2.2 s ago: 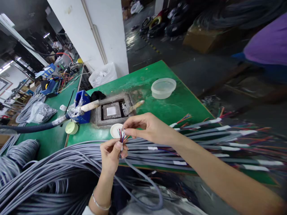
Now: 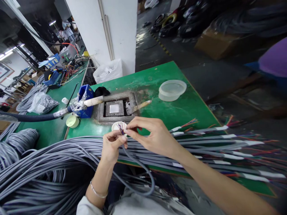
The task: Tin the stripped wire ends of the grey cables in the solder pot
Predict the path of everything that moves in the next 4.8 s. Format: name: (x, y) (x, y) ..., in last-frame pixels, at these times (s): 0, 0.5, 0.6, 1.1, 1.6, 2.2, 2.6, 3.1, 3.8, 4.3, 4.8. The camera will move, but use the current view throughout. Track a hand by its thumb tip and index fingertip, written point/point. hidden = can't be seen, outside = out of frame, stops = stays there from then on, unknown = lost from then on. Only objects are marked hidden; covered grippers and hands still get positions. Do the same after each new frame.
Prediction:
grey cable with stripped coloured wires: (130, 157) (126, 158) (126, 156) (121, 155) (119, 156) (119, 152) (119, 152) (117, 151) (116, 151) (117, 138) (117, 138)
left hand: (129, 137)/(126, 135) (119, 131)/(112, 138) (117, 130)/(111, 138) (113, 129)/(110, 132) (116, 129)/(116, 130) (116, 125)/(112, 128) (115, 126)/(110, 130) (117, 127)/(113, 129) (113, 122)/(113, 124) (114, 108)/(114, 108) (115, 109)/(114, 108)
right hand: (126, 129)/(126, 134) (132, 116)/(132, 119) (129, 119)/(129, 122) (127, 126)/(126, 129) (129, 123)/(128, 127) (129, 122)/(128, 126) (122, 125)/(122, 125) (126, 121)/(123, 122) (132, 115)/(129, 116) (137, 111)/(132, 114) (138, 110)/(135, 114)

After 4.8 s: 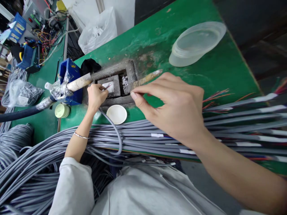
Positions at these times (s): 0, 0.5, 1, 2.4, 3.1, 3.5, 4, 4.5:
grey cable with stripped coloured wires: (112, 124) (106, 134) (106, 133) (113, 146) (111, 146) (110, 140) (113, 147) (112, 146)
left hand: (106, 90)/(106, 89) (108, 107)/(106, 108) (107, 102)/(105, 103) (116, 104)/(109, 109) (110, 112)/(112, 110) (111, 111)/(113, 110) (123, 117)/(120, 119) (115, 112)/(115, 115)
right hand: (135, 93)/(130, 99) (135, 93)/(129, 99) (136, 93)/(129, 97) (118, 105)/(116, 107) (123, 103)/(120, 108) (125, 100)/(122, 105) (118, 107)/(114, 111) (123, 101)/(119, 102)

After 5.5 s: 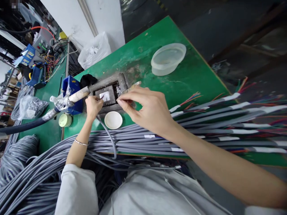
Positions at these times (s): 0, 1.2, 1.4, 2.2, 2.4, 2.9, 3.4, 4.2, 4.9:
grey cable with stripped coloured wires: (108, 131) (106, 139) (107, 135) (106, 143) (109, 148) (114, 155) (113, 153) (115, 155) (114, 155)
left hand: (101, 101)/(101, 101) (100, 105)/(101, 105) (101, 101)/(101, 101) (103, 109)/(102, 110) (108, 116)/(107, 114) (109, 119)/(110, 120) (106, 117)/(106, 117) (112, 121)/(110, 126) (105, 121)/(102, 130)
right hand: (120, 101)/(117, 103) (122, 100)/(118, 105) (122, 100)/(118, 104) (116, 104)/(114, 106) (111, 113)/(109, 111) (110, 113)/(109, 116) (109, 114)/(108, 116) (109, 117)/(110, 120) (115, 109)/(118, 113)

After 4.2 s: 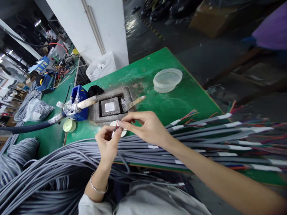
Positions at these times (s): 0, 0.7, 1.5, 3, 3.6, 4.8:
grey cable with stripped coloured wires: (123, 160) (122, 160) (123, 161) (109, 154) (110, 155) (119, 158)
left hand: (122, 127)/(118, 132) (115, 127)/(110, 135) (112, 127)/(106, 139) (116, 130)/(114, 132) (114, 124)/(110, 129) (115, 126)/(111, 133)
right hand: (119, 122)/(119, 127) (125, 116)/(127, 120) (119, 126)/(117, 129) (127, 113)/(126, 118) (129, 112)/(128, 117) (119, 127)/(116, 129)

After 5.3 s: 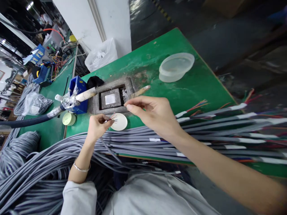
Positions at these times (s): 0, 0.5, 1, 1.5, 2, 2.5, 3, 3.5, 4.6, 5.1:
grey cable with stripped coloured wires: (110, 149) (108, 147) (104, 136) (106, 131) (106, 132) (111, 144) (115, 148) (105, 148) (103, 131) (104, 131)
left hand: (116, 121)/(110, 124) (116, 124)/(115, 125) (105, 103)/(105, 104) (108, 99)/(110, 98) (111, 98)/(109, 99) (120, 111)/(114, 116) (114, 113)/(114, 116) (115, 125)/(114, 129) (107, 98)/(106, 96) (108, 97)/(107, 94)
right hand: (127, 106)/(124, 107) (128, 107)/(124, 109) (133, 101)/(129, 104) (136, 98)/(132, 100) (139, 97)/(135, 97) (124, 108)/(121, 108) (120, 115)/(117, 118) (127, 107)/(123, 110) (134, 99)/(130, 104) (134, 98)/(130, 104)

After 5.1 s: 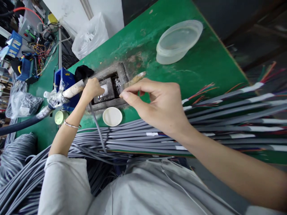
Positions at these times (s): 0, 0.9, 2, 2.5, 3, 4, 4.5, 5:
grey cable with stripped coloured wires: (98, 128) (98, 172) hidden hidden hidden hidden hidden hidden
grey cable with stripped coloured wires: hidden hidden (146, 153) (127, 180) (108, 182) (114, 169) (112, 175) (111, 176)
left hand: (98, 90)/(97, 87) (97, 134)/(98, 138) (139, 150)/(136, 150) (107, 164)/(109, 136) (90, 157)/(93, 141) (97, 129)/(104, 129) (97, 132)/(104, 132) (93, 132)/(100, 132)
right hand: (123, 93)/(119, 100) (116, 100)/(113, 105) (171, 163)/(164, 158) (122, 171)/(132, 182) (106, 153)/(111, 159) (100, 119)/(98, 120) (103, 116)/(100, 116) (103, 118)/(105, 128)

